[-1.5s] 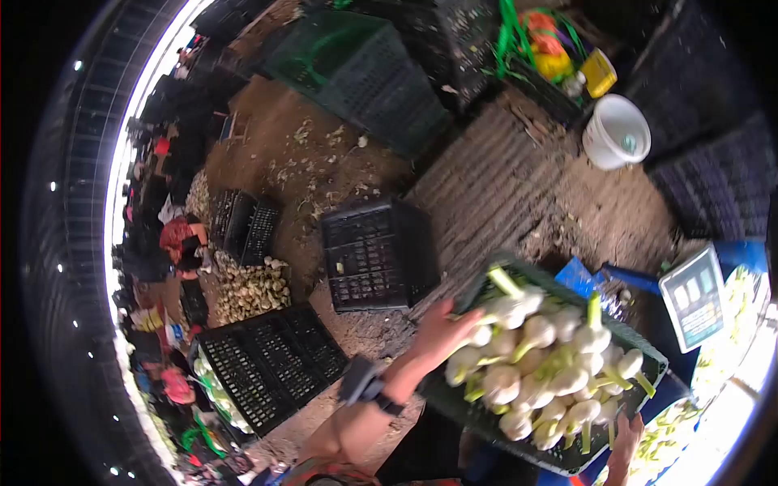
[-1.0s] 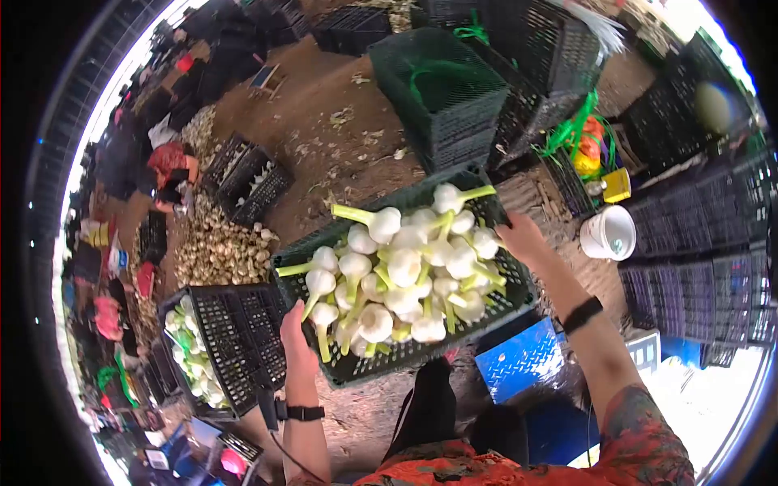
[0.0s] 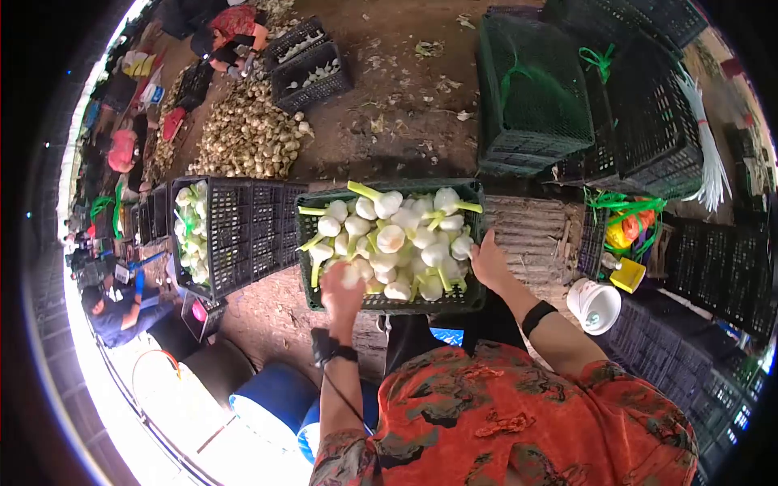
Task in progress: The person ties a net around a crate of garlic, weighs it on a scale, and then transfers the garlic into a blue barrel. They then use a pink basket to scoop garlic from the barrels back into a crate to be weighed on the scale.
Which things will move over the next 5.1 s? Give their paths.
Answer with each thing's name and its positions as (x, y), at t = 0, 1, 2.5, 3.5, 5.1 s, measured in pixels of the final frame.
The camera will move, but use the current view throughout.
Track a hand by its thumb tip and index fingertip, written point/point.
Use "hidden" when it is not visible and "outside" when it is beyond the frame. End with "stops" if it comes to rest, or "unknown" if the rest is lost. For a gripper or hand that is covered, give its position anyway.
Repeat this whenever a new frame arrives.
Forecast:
left hand: (361, 280)/(343, 264) (393, 262)/(390, 242) (381, 225)/(359, 204) (355, 219)/(340, 202) (299, 295)/(306, 298)
right hand: (475, 247)/(491, 231) (477, 266)/(493, 257) (475, 267)/(489, 260) (479, 257)/(489, 266) (478, 258)/(488, 246)

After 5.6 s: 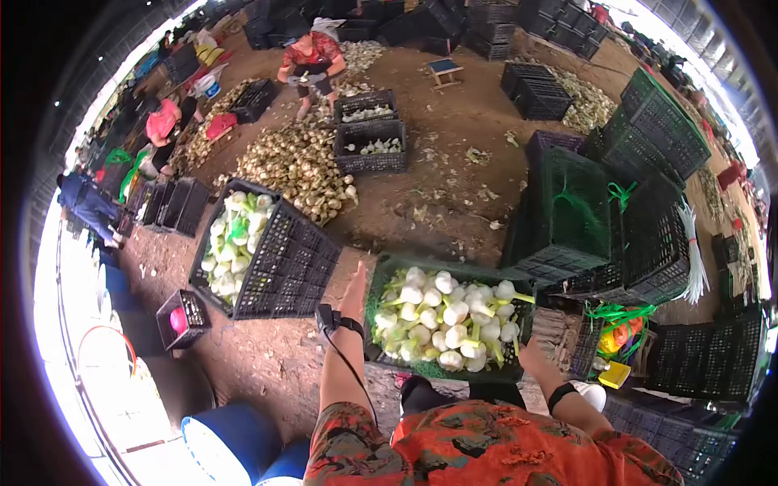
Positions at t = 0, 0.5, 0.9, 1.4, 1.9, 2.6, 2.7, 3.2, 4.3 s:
black crate of garlic: (447, 318) (449, 319) (455, 319) (461, 320) (489, 318) (451, 318) (450, 318) stops
green mesh net: (445, 320) (442, 325) (445, 329) (436, 324) (478, 319) (442, 322) (441, 321) (444, 321) (451, 321)
left hand: (357, 277)/(363, 270) (389, 245)/(379, 253) (425, 296)/(414, 300) (513, 272)/(496, 269) (550, 281)/(543, 280) (376, 312)/(359, 314) (379, 315)/(364, 316) (381, 317)/(378, 316) (405, 316)/(388, 303)
right hand: (519, 345)/(535, 336) (519, 349)/(534, 338) (519, 347)/(529, 340) (519, 347)/(525, 337) (526, 346)/(544, 336) (527, 353)/(521, 356) (526, 360)/(518, 367) (538, 384)/(539, 385) (680, 296)/(677, 302)

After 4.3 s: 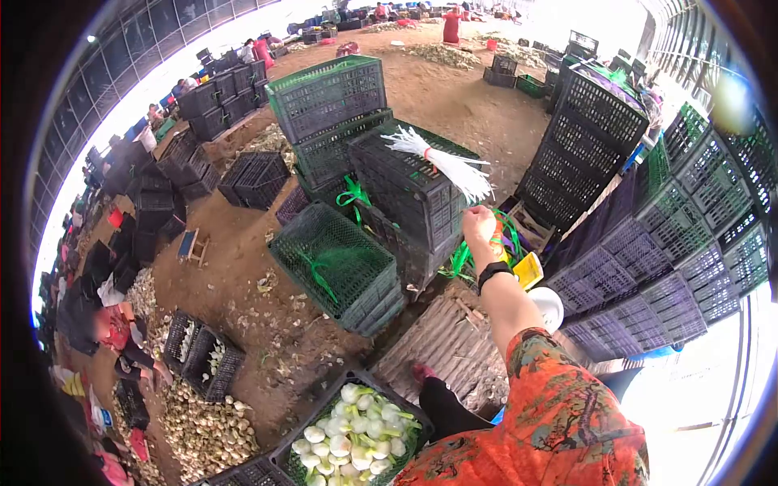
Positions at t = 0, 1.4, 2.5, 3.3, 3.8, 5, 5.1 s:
green mesh net: (355, 440) (327, 469) (320, 461) (314, 461) stops
white tie strip: (472, 202) (408, 415) (310, 406) (351, 391) (332, 409) (297, 403) (298, 404)
left hand: (320, 480)/(307, 481) (326, 475)/(310, 469) (359, 441)/(355, 433) (353, 456)/(343, 447) (339, 434)/(339, 430) (319, 440)/(322, 437) (323, 438)/(327, 434)
right hand: (467, 209)/(473, 213) (364, 404)/(369, 401) (378, 455)/(374, 453) (362, 440)/(350, 415) (363, 448)/(360, 447) (329, 430)/(331, 429) (334, 440)/(320, 426)

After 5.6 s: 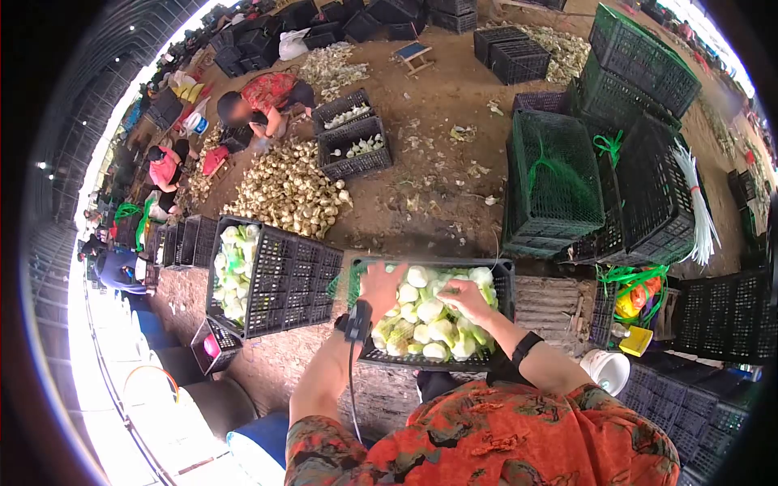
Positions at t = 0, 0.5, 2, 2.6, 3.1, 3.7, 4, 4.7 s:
green mesh net: (419, 310) (437, 315) (435, 306) (439, 315) (442, 310) (438, 310) stops
white tie strip: (492, 270) (498, 268) (486, 289) (493, 306) (528, 326) (488, 340) (476, 368) (464, 289)
left hand: (404, 302)/(404, 270) (423, 284)/(421, 269) (442, 297)/(457, 322) (446, 313)/(453, 321) (448, 300)/(446, 326) (445, 301)/(444, 327) (447, 296)/(446, 326) (443, 306)/(444, 326)
right hand: (437, 295)/(439, 295) (426, 303)/(425, 298) (427, 341)/(419, 323) (424, 369)/(422, 337) (519, 358)/(518, 358) (529, 324)/(526, 342) (520, 340)/(513, 357) (484, 255)/(486, 262)

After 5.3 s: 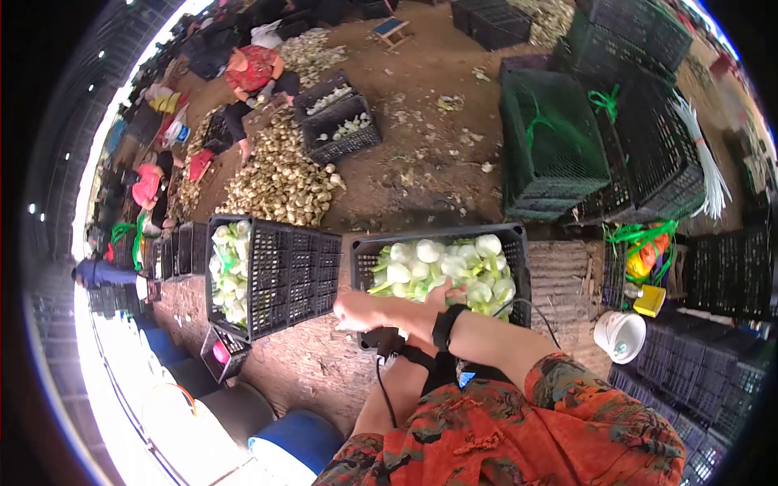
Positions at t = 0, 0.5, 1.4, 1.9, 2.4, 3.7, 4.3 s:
green mesh net: (445, 275) (435, 287) (434, 288) (425, 293) (423, 293) (422, 300) (419, 304)
white tie strip: (350, 327) (397, 322) (472, 310) (447, 271) (452, 270) (457, 281) hidden
left hand: (448, 276)/(465, 286) (449, 278)/(465, 281) (447, 282)/(462, 284) (456, 289)/(458, 296) (439, 281)/(446, 288) (443, 290)/(453, 305) (449, 296)/(459, 297)
right hand: (346, 326)/(349, 323) (461, 327)/(461, 330) (479, 300)/(495, 311) (430, 249)/(442, 254) (452, 265)/(452, 262) (460, 275)/(466, 274) (430, 258)/(416, 246)

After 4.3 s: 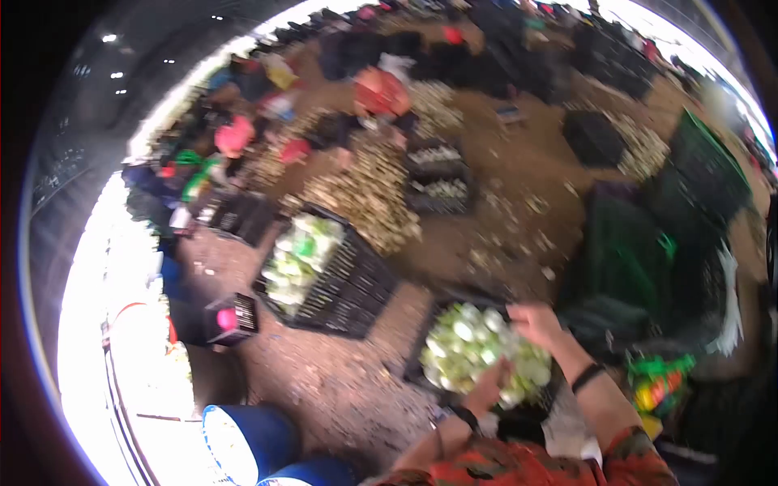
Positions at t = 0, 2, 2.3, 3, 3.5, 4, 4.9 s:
black crate of garlic: (484, 355) (484, 355) (484, 355) (484, 355) (485, 355) (490, 353) (276, 240)
green mesh net: (484, 357) (490, 358) (484, 349) (472, 353) (467, 356) (489, 358) (250, 223)
white tie strip: hidden (518, 338) (514, 342) (506, 351) (513, 362) (507, 366) (257, 221)
left hand: (505, 361)/(511, 366) (499, 355)/(506, 359) (500, 353)/(510, 362) (500, 353)/(500, 352) (440, 330)/(423, 317) (425, 329)/(422, 331) (207, 277)/(215, 272)
right hand: (514, 322)/(508, 309) (507, 354)/(510, 365) (508, 361)/(508, 339) (507, 355)/(509, 353) (554, 349)/(566, 342) (558, 371)/(566, 361) (331, 175)/(338, 170)

